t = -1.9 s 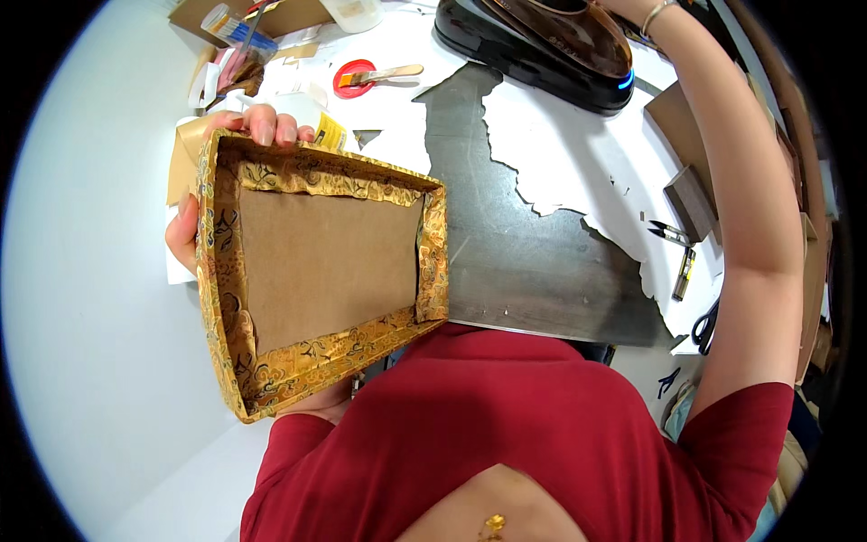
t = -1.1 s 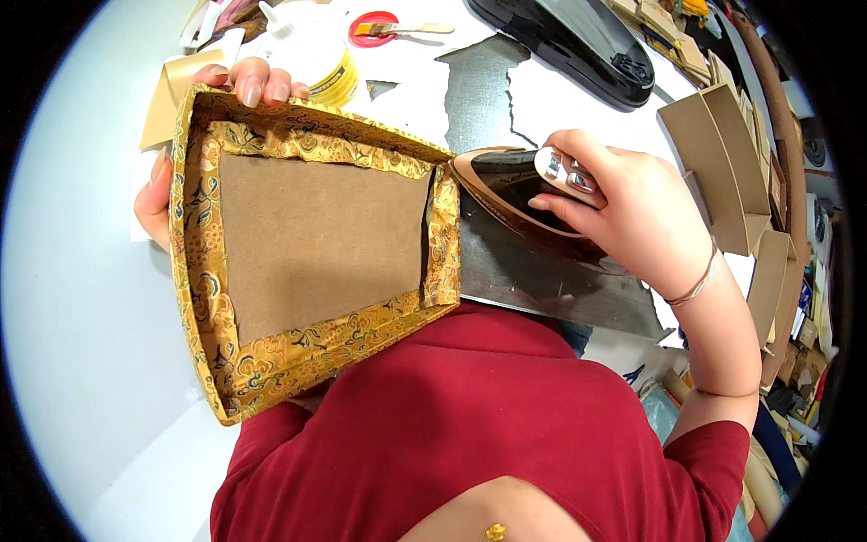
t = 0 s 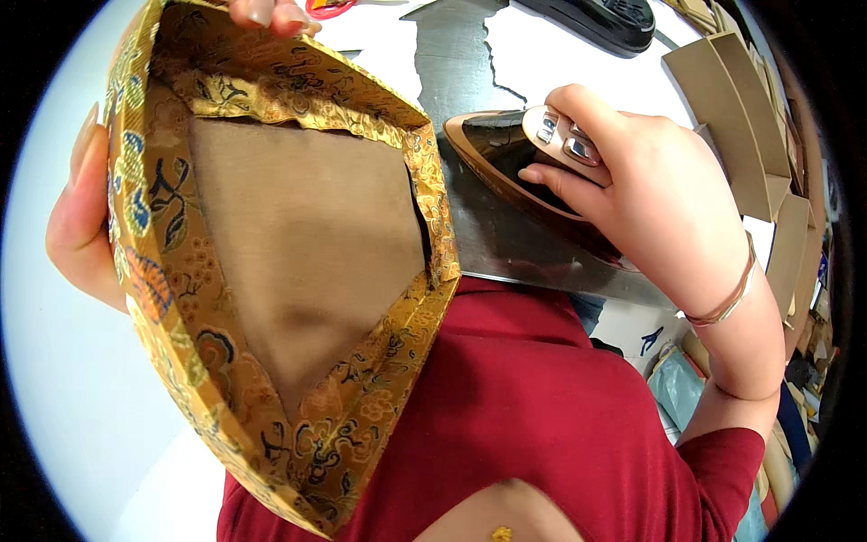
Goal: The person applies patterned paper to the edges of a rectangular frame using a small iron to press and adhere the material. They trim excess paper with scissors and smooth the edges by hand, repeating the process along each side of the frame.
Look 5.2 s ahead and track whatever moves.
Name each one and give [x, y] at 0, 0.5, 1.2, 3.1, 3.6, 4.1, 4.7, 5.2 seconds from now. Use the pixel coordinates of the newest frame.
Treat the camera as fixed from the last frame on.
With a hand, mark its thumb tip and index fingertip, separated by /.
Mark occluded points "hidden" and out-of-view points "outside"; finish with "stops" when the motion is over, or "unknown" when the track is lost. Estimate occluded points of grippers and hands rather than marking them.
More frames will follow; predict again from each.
gold brocade-covered cardboard box lid: [309, 237] [314, 216] [300, 204] hidden hidden [289, 220] stops
small brown cordless iron: [539, 176] [458, 154] [478, 150] [452, 166] [446, 144] [477, 161] [454, 169] [436, 148]
left hand: [84, 137]/[145, 86] outside/[191, 34] [137, 12]/outside unknown
right hand: [550, 169]/[563, 120] [460, 151]/[482, 111] [487, 158]/[509, 112] [461, 178]/[479, 130] [453, 142]/[472, 98] [497, 180]/[521, 140] [467, 186]/[491, 143] [432, 159]/[463, 120]

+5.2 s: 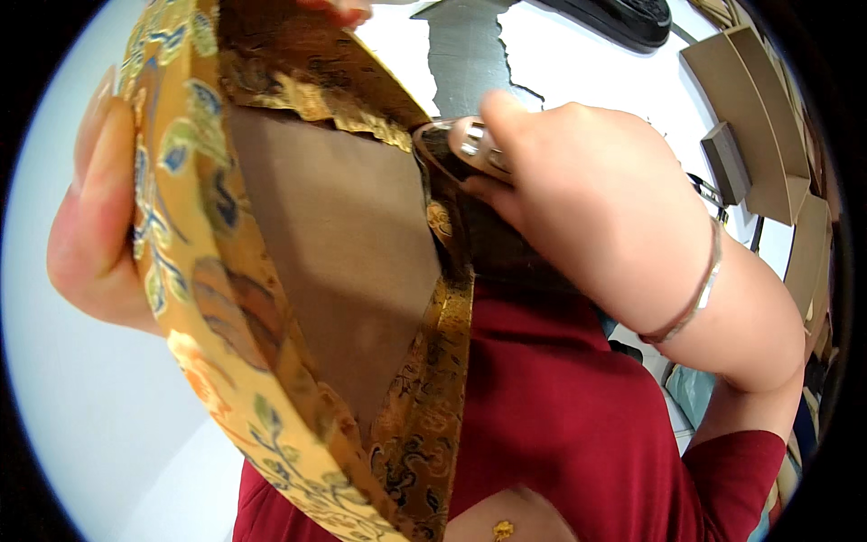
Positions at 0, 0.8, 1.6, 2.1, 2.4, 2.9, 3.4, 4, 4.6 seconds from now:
gold brocade-covered cardboard box lid: [347, 237] [300, 243] [307, 228] [315, 245] [326, 243] [330, 240] [327, 244] [334, 248] [340, 242]
small brown cordless iron: [488, 169] [533, 194] [541, 206] [525, 213] [533, 225] [512, 202] [553, 231] [519, 233] [530, 251]
left hand: [94, 146]/[114, 53] [94, 161]/[121, 58] [135, 157]/[165, 69] [126, 172]/[159, 75] [114, 187]/[148, 81] [88, 188]/[134, 59] [115, 204]/[165, 73] [74, 192]/[170, 7] [71, 198]/outside
right hand: [483, 180]/[514, 141] [538, 204]/[565, 162] [564, 236]/[584, 182] [536, 241]/[564, 200] [551, 250]/[574, 211] [526, 214]/[548, 172] [565, 260]/[590, 214] [528, 241]/[544, 207] [537, 274]/[558, 232]

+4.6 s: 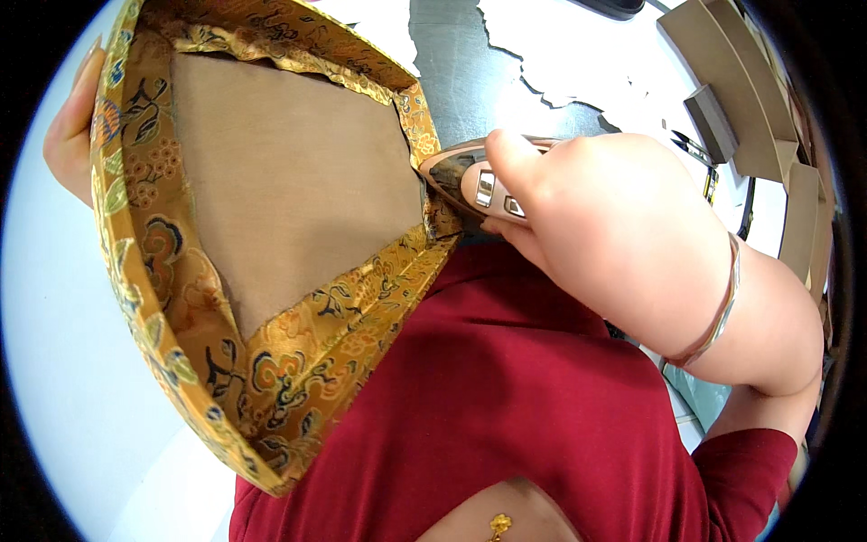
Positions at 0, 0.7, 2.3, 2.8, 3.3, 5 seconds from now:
gold brocade-covered cardboard box lid: [295, 173] [300, 177] [331, 227] [350, 254] [354, 237] [385, 269]
small brown cordless iron: [499, 190] [484, 160] hidden hidden hidden hidden
left hand: [68, 126]/outside [51, 218]/[104, 32] [161, 292]/[151, 144] [146, 296]/[130, 214] [62, 276]/[65, 300] [108, 418]/[154, 447]
right hand: [509, 216]/[524, 166] [486, 195]/[509, 145] unknown

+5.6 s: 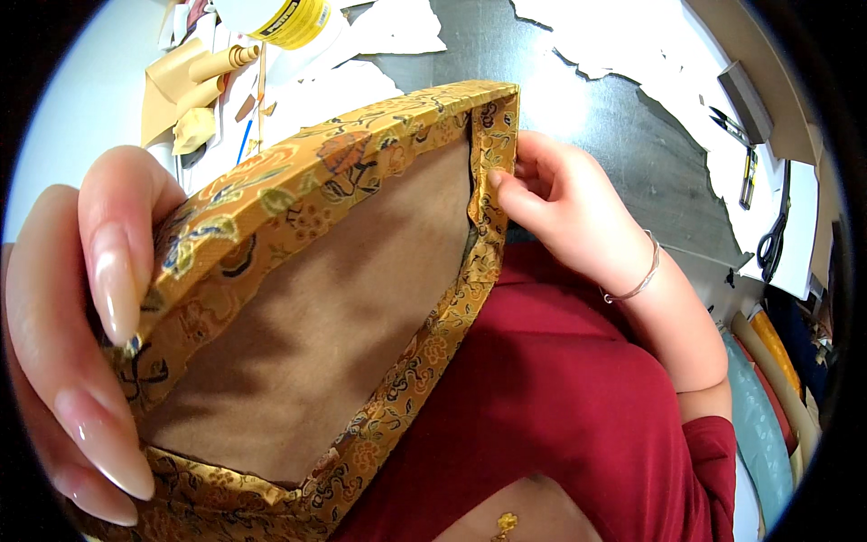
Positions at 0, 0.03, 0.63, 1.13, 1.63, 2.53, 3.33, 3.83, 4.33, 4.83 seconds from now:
gold brocade-covered cardboard box lid: [339, 305] [339, 308] [312, 282] [289, 278] [281, 244] [381, 206] [504, 162] [491, 182] [488, 195] [503, 147]
right hand: [490, 180]/[494, 177] [488, 182]/[493, 179] [469, 144]/[480, 160] [459, 134]/[465, 146] [460, 107]/[476, 140] [489, 49]/[470, 62] [464, 31]/[475, 24] [441, 52]/[463, 36] [429, 58]/[461, 44] [433, 34]/[460, 35]

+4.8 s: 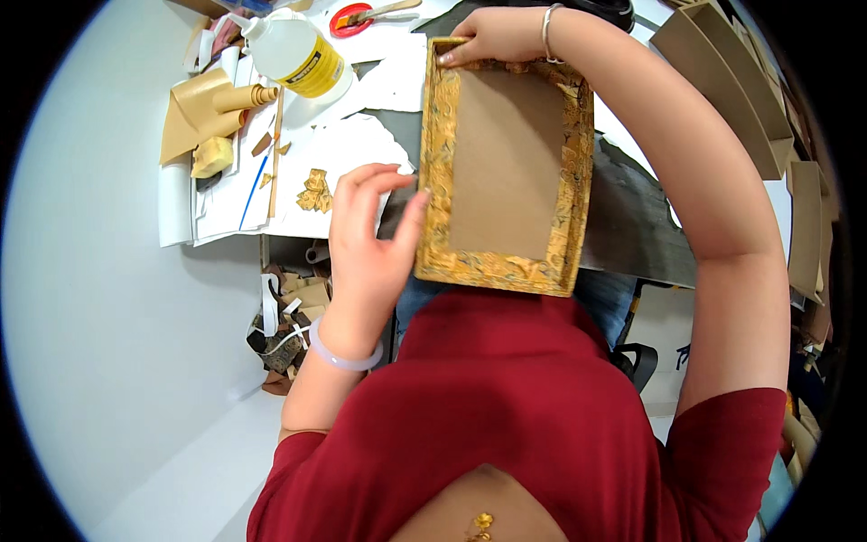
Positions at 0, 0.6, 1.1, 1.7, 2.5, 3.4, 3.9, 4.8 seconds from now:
gold brocade-covered cardboard box lid: [507, 163] [488, 182] [491, 174] stops
left hand: [420, 198]/[404, 179] [412, 204]/[402, 186] [407, 200]/[402, 189] [416, 197]/[411, 190] [416, 206]/[409, 196] [395, 193]/[394, 171] [383, 192]/[384, 177] [382, 192]/[392, 166]
right hand: [445, 69]/[468, 66] [503, 106]/[502, 82] [456, 168]/[452, 157] [455, 169]/[446, 155] [456, 171]/[454, 161] [469, 144]/[466, 135] [438, 190]/[430, 180] [433, 216]/[404, 201]

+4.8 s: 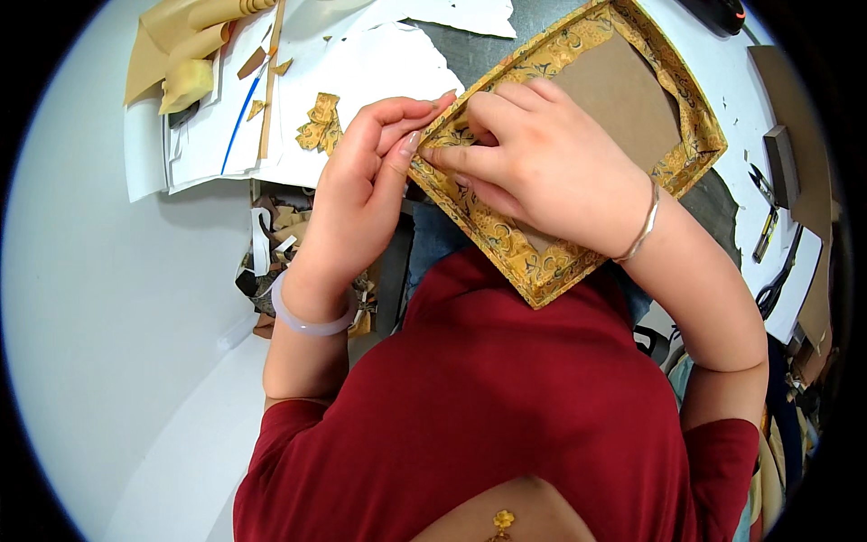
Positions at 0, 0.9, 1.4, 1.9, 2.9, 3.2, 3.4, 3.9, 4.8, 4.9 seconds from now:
gold brocade-covered cardboard box lid: [569, 142] [582, 137] [573, 124] [571, 150] [576, 150] [631, 111] [624, 116] [594, 132] [601, 130] [601, 130]
left hand: [411, 139]/[426, 104] [492, 113]/[522, 67] [549, 24]/[571, 3] [498, 82]/[496, 35] [617, 11]/[613, 5] outside [449, 38]/[463, 49] [464, 211]/[463, 218] [442, 250]/[428, 238] [450, 237]/[438, 211]
right hand: [476, 177]/[441, 155] [710, 86]/[720, 72] [679, 54]/[676, 59] [611, 22]/[608, 21] [675, 107]/[681, 117] [678, 8]/[668, 0] [593, 0]/outside [521, 136]/[539, 117] unknown

